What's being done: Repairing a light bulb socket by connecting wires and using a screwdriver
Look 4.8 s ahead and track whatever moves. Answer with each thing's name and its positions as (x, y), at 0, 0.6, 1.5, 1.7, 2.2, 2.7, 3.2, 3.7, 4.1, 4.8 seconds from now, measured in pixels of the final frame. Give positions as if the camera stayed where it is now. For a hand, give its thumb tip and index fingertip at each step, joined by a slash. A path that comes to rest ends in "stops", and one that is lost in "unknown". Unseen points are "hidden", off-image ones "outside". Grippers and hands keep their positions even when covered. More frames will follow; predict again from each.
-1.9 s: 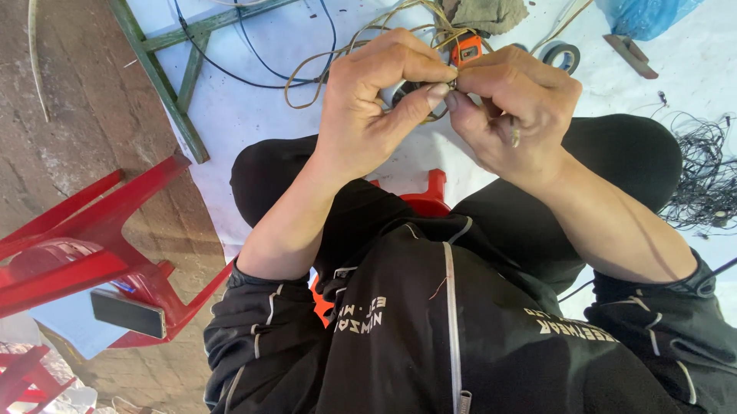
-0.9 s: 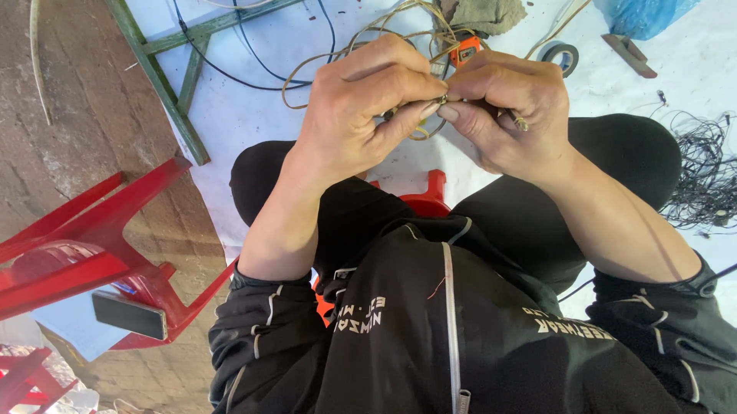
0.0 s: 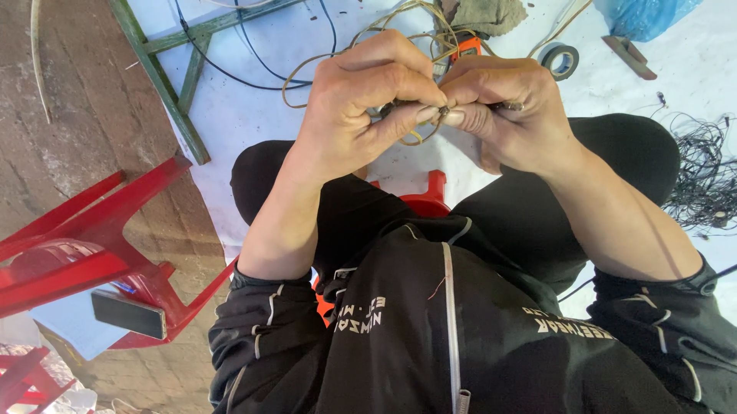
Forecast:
white light bulb socket: (391, 109) (394, 107) hidden hidden hidden hidden hidden (412, 98) (420, 99) hidden
blue and orange screwdriver: (502, 107) (508, 97) (505, 111) (516, 117) (512, 93) (512, 102) (512, 101) (520, 90) (525, 102) (518, 106)
beige electrical cord: (389, 23) (381, 24) (377, 39) (376, 38) (379, 34) (381, 38) (379, 36) (376, 28) (376, 28) (387, 23)
left hand: (435, 114)/(440, 103) (441, 105)/(447, 98) (437, 79)/(444, 73) (436, 82)/(443, 75) (442, 83)/(450, 76) (444, 85)/(451, 75) (442, 80)/(451, 74) (453, 111)/(456, 73) (450, 99)/(455, 69) (439, 72)/(444, 69)
right hand: (439, 125)/(438, 115) (443, 120)/(442, 109) (440, 96)/(443, 86) (440, 99)/(447, 88) (452, 97)/(449, 93) (442, 92)/(454, 88) (449, 97)/(451, 89) (463, 90)/(469, 89) (464, 91)/(467, 89) (456, 90)/(462, 87)

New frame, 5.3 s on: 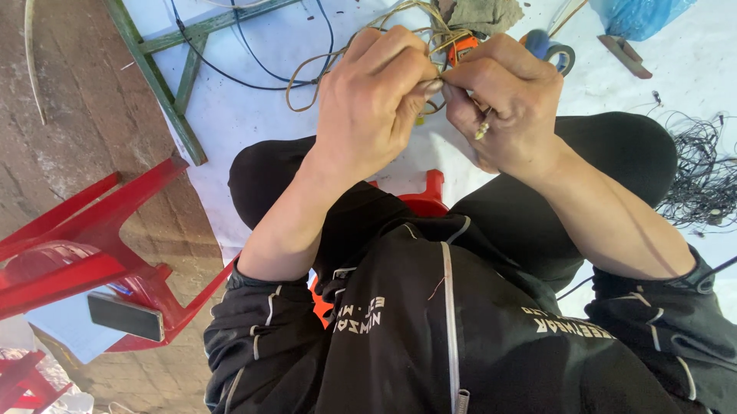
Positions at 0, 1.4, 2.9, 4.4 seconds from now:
white light bulb socket: hidden (438, 63) (435, 88) (436, 96)
blue and orange screwdriver: (489, 115) (535, 79) (521, 123) (536, 116)
beige electrical cord: (386, 21) (373, 29) (379, 32) (387, 29)
left hand: (430, 84)/(425, 86) (442, 94)/(455, 42) (454, 106)/(447, 52) (459, 119)/(445, 86)
right hand: (447, 83)/(447, 84) (474, 69)/(482, 68) (463, 73)/(472, 74) (463, 80)/(469, 77)

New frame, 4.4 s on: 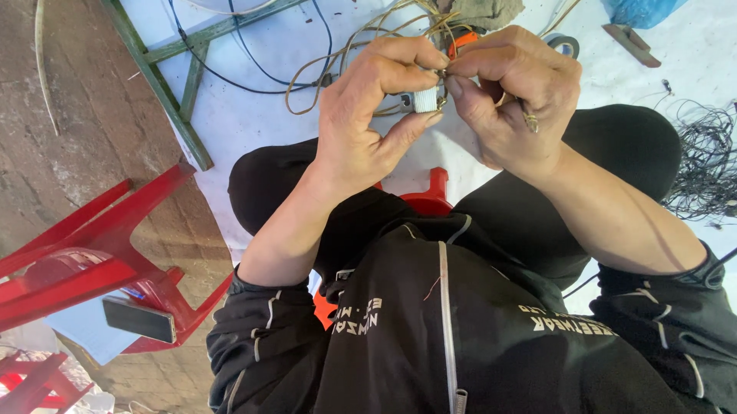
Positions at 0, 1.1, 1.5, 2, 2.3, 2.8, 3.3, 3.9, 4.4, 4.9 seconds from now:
white light bulb socket: (423, 95) (328, 33) (304, 40) (284, 30) (283, 27) (286, 35) (288, 36) (285, 29) (274, 26) (274, 16)
blue and orange screwdriver: (525, 112) (523, 97) (506, 113) (450, 48) (451, 52) (459, 45) (478, 40) (469, 43) (466, 46) (471, 31)
beige electrical cord: (371, 31) (377, 73) (378, 69) (379, 62) (375, 63) (373, 66) (370, 65) (369, 63) (364, 66) (366, 56)
left hand: (447, 118)/(428, 86) (317, 60)/(321, 2) (288, 62)/(294, 11) (268, 45)/outside (268, 44)/outside (270, 53)/(281, 1) (280, 58)/outside (269, 30)/outside (290, 64)/outside (305, 42)/outside
right hand: (451, 79)/(456, 75) (496, 44)/(475, 46) (475, 101)/(478, 50) (487, 83)/(472, 45) (495, 71)/(476, 44) (500, 66)/(488, 39) (505, 44)/(520, 31) (509, 54)/(512, 17) (509, 54)/(536, 25) (505, 44)/(522, 9)

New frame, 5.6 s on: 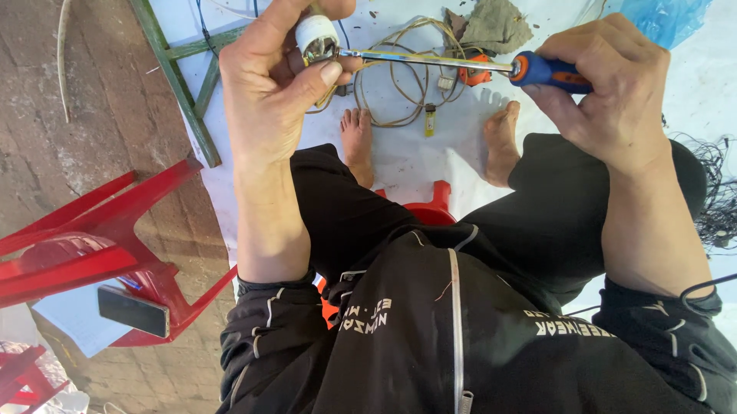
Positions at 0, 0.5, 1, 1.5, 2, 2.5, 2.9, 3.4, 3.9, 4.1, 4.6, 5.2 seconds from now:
white light bulb socket: (316, 36) (311, 34) (311, 44) (326, 42) (327, 42) (306, 37) (292, 29) (290, 24) (276, 26) (268, 19) (279, 9) outside
blue and orange screwdriver: (484, 66) (481, 64) (496, 72) (503, 70) (488, 83) (467, 96) (461, 80) (463, 80) (438, 94) (444, 81) (461, 75) (466, 47)
beige electrical cord: (394, 71) (394, 70) (395, 61) (401, 57) (392, 64) (388, 61) (378, 64) (367, 68) (363, 66) (363, 69) (365, 65) (350, 75)
left hand: (341, 75)/outside (339, 71)/outside (346, 76)/outside (369, 75)/(336, 6) (351, 81)/outside (333, 61)/(315, 8) (269, 31)/outside (276, 25)/outside (262, 33)/outside (254, 31)/outside (290, 26)/outside outside
right hand: (523, 75)/(542, 54) (524, 80)/(528, 47) (531, 51)/(543, 36) (539, 71)/(552, 34) (517, 107)/(522, 61) (496, 122)/(497, 82) (499, 85)/(526, 71) (498, 97)/(515, 70) (473, 134)/(484, 85) (483, 99)/(501, 78) (500, 110)/(507, 68) (506, 94)/(509, 42)

